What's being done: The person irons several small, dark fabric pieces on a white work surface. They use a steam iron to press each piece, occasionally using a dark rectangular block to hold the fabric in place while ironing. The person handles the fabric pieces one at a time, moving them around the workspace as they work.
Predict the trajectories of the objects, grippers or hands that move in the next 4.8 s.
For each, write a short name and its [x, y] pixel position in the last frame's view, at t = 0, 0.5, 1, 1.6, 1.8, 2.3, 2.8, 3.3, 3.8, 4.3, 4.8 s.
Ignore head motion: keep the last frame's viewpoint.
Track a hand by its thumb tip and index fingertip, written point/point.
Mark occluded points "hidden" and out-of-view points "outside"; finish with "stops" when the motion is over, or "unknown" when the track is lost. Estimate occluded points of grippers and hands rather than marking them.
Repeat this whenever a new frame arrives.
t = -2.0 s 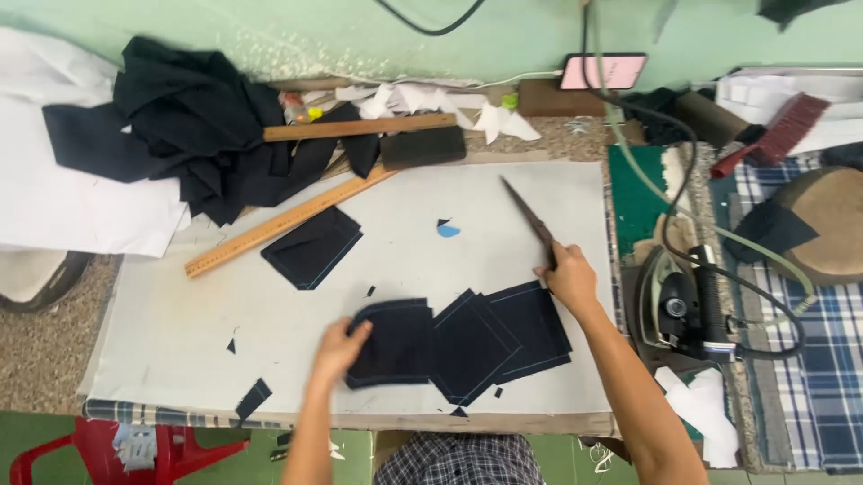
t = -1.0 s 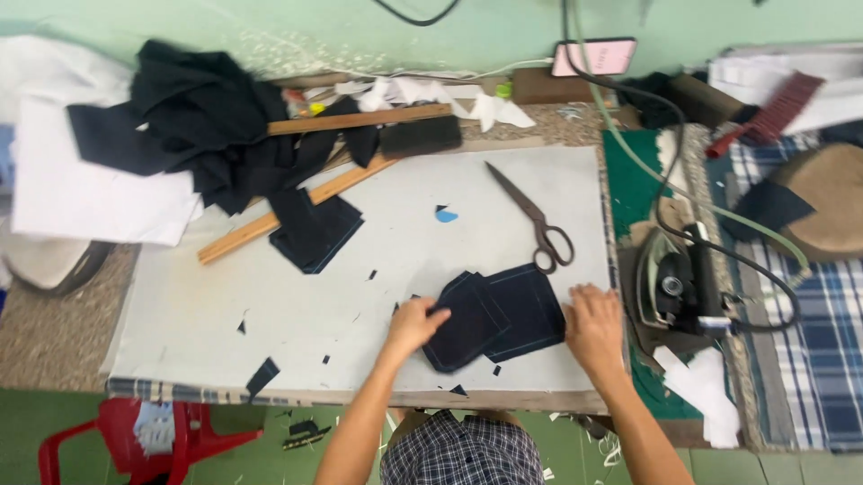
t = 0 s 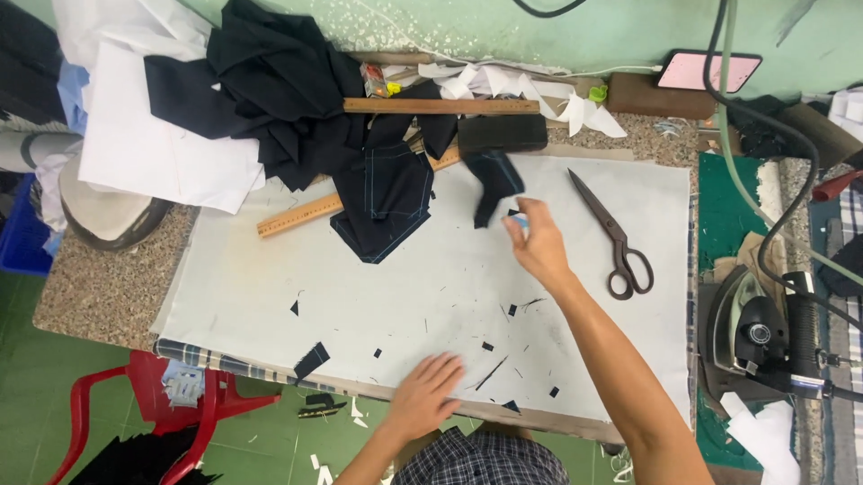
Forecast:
dark fabric pocket piece: [494, 182] [465, 188] stops
dark red hand brush: [843, 182] [843, 182] [843, 182] outside outside [623, 228] [264, 317] [450, 303] [509, 325] [442, 338] [263, 376]
left hand: [465, 402]/[465, 364] [376, 330]/[359, 300] [564, 323]/[551, 284] [618, 309]/[606, 272] [619, 310]/[606, 273] [473, 291]/[473, 263] [245, 291]/[237, 247] [326, 292]/[322, 259] [336, 296]/[335, 263] [261, 254]/[269, 239] [191, 274]/[186, 253]
right hand: [507, 220]/[518, 202] [389, 432]/[376, 402] [694, 248]/[705, 236] [820, 191]/[853, 199] outside [611, 301]/[608, 308] [275, 370]/[280, 348] [410, 377]/[425, 351] [465, 380]/[487, 363] [427, 404]/[435, 387] [292, 397]/[294, 390]

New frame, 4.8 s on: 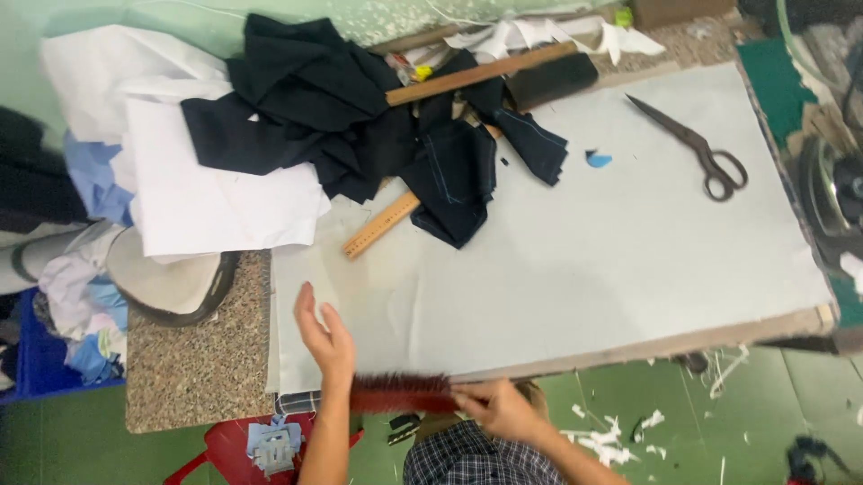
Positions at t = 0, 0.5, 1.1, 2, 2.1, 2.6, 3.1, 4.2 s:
dark fabric pocket piece: [535, 145] [535, 145] [535, 145] [535, 145] [530, 150] [541, 275] [545, 278] [586, 238]
dark red hand brush: [407, 395] [321, 229] [267, 88] stops
steam iron: [839, 195] [839, 195] [839, 195] [792, 266] [748, 269] [699, 226] [707, 224] [708, 223]
left hand: [323, 307]/[306, 289] [352, 233]/[337, 234] [563, 235]/[561, 207] [565, 142]/[527, 136] [536, 159]/[512, 168] [529, 274]/[511, 263] [556, 302]/[547, 290] [548, 233]/[542, 234]
right hand: [456, 402]/[449, 396] [423, 339]/[415, 295] outside [808, 245]/[818, 225] [754, 247]/[760, 234] [712, 217]/[721, 191] [716, 223]/[727, 189] [711, 226]/[729, 183]

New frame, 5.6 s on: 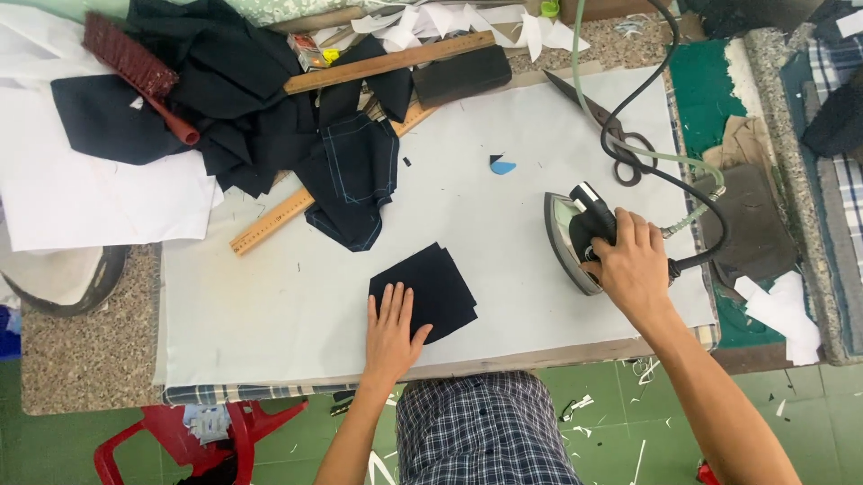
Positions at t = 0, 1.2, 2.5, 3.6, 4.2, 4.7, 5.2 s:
steam iron: [593, 240] [567, 292] [559, 300] [504, 286] [393, 317] [484, 281] [569, 244]
dark rectangular block: [461, 75] [461, 75] [461, 75] [289, 268] [263, 251] stops
blue tailor's chalk: [503, 167] [503, 167] [468, 137] stops
left hand: [432, 323]/[412, 290] [427, 172]/[421, 157] [466, 138]/[463, 137] [292, 294]/[276, 262] [279, 258]/[264, 231] [367, 332]/[357, 297] [446, 389]/[409, 342]
right hand: [588, 266]/[598, 246] [554, 260]/[582, 272] [545, 271]/[579, 286] [480, 262]/[515, 262] [348, 309]/[376, 296] [457, 259]/[489, 254] [541, 221]/[581, 191]

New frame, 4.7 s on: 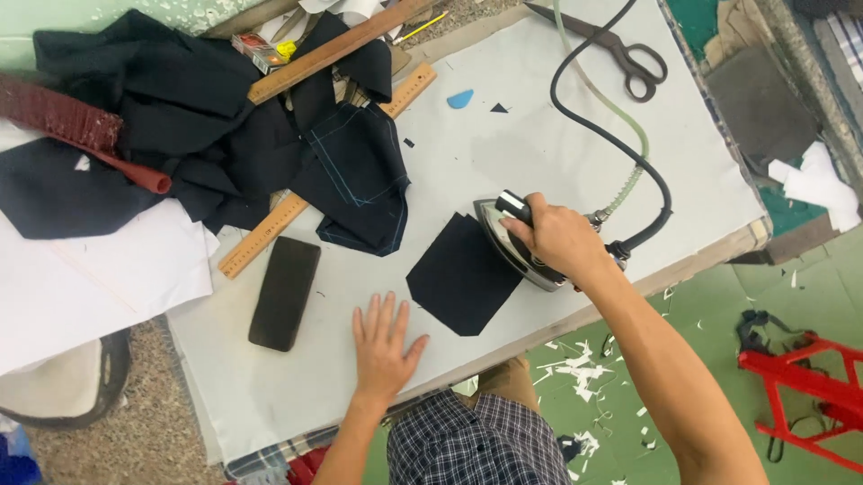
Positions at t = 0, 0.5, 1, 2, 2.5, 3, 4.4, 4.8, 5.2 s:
dark fabric pocket piece: [464, 273] [464, 273] [464, 273] [484, 301] [471, 295] [474, 299] [465, 295] stops
steam iron: [533, 242] [613, 177] [622, 178] [622, 178] [622, 178] [619, 179] [588, 271] [582, 269] [570, 265]
left hand: [429, 335]/[408, 302] [525, 365]/[473, 330] [496, 336]/[457, 307] [482, 264]/[480, 263] [513, 295]/[510, 270] [523, 309]/[503, 273] [522, 304]/[507, 268] [511, 303]/[494, 266] [506, 301]/[492, 265]
right hand: [506, 227]/[533, 213] [583, 159]/[616, 115] [524, 275]/[534, 219] [512, 269]/[514, 254] [519, 281]/[507, 273] [606, 163]/[622, 156] [571, 305]/[571, 265] [567, 302]/[568, 263] [557, 298]/[558, 259]

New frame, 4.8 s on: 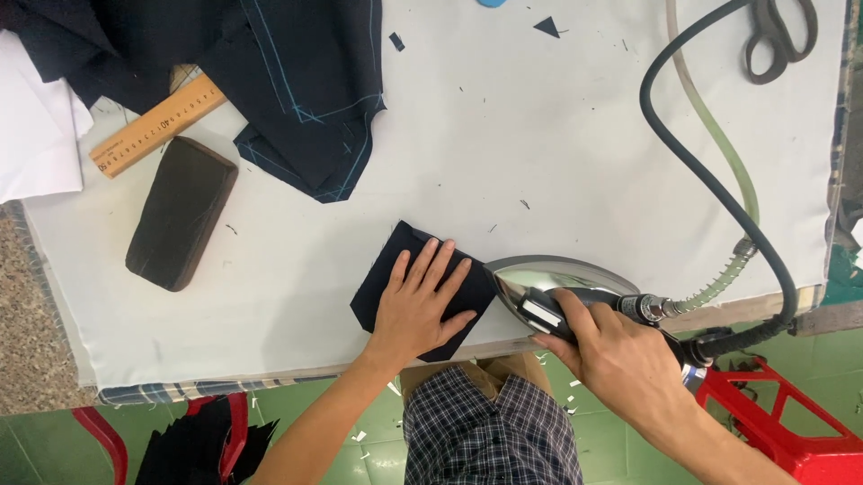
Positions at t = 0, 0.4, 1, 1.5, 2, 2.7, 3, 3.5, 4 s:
steam iron: [577, 303] [564, 295] [562, 294] [548, 286] [544, 282] [527, 269] [513, 263] [501, 259] [488, 252]
left hand: [475, 310]/[468, 259] [470, 306]/[466, 256] [457, 299]/[455, 250] [450, 293]/[447, 246] [447, 290]/[443, 240] [438, 285]/[427, 234] [435, 279]/[417, 229] [435, 277]/[413, 227] [327, 183]/[275, 152]
right hand: [542, 343]/[562, 293] [531, 336]/[552, 284] [531, 338]/[550, 287] [515, 328]/[535, 276] [512, 326]/[533, 272] [491, 312]/[513, 260] [477, 305]/[500, 251] [470, 297]/[491, 242] [457, 272]/[481, 234]

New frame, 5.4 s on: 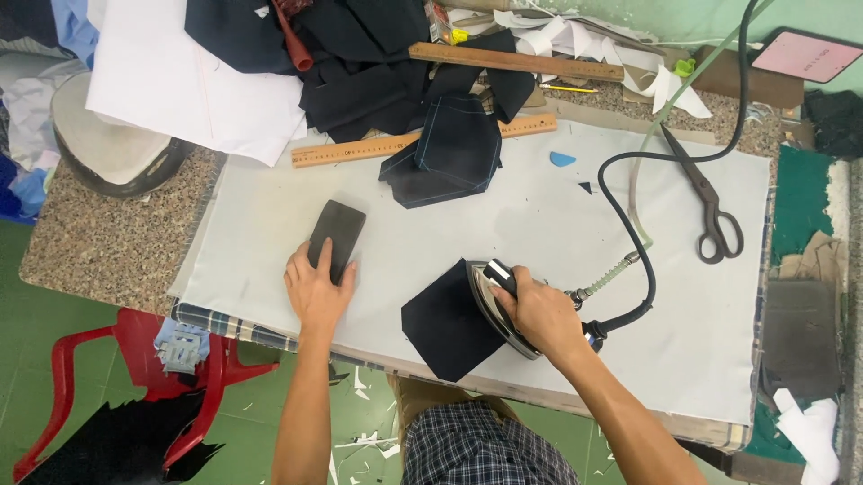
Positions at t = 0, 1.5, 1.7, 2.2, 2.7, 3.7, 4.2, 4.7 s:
steam iron: [516, 306] [519, 303] [520, 303] [522, 302] [521, 293] stops
dark rectangular block: [332, 244] [342, 252] [343, 251] [339, 262] [339, 262] [348, 245] [349, 244] [397, 248]
left hand: [354, 263]/[330, 240] [357, 268]/[342, 245] [357, 269]/[343, 246] [434, 300]/[424, 269] [459, 326]/[441, 289] [376, 251]/[355, 216] [375, 251]/[357, 219] [406, 268]/[413, 233]

